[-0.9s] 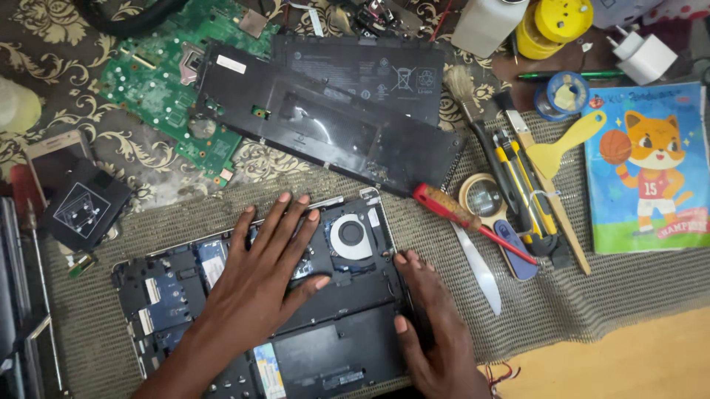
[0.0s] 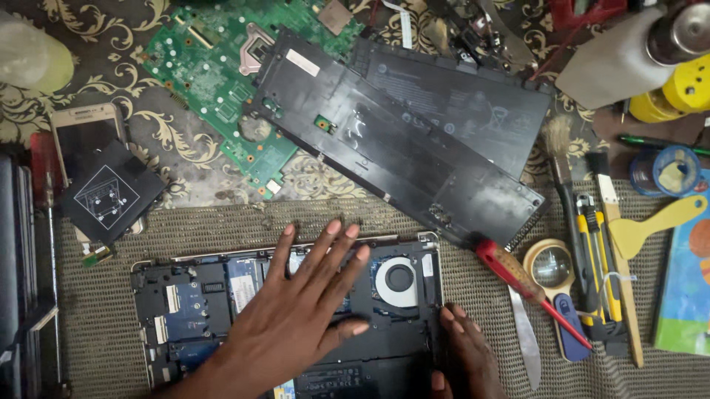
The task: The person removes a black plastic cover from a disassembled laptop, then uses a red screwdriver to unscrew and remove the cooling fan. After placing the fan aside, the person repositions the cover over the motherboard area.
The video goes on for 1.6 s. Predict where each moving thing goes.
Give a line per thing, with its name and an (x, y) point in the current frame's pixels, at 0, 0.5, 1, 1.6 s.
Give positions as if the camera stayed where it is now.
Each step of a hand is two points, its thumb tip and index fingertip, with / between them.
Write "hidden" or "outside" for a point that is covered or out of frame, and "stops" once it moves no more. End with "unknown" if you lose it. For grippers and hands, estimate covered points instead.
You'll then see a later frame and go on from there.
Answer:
left hand: (369, 326)/(368, 247) (369, 329)/(378, 253) (380, 349)/(381, 280) (370, 329)/(373, 273)
right hand: (436, 372)/(449, 315) (442, 371)/(458, 322) (446, 380)/(466, 331) (413, 365)/(447, 319)

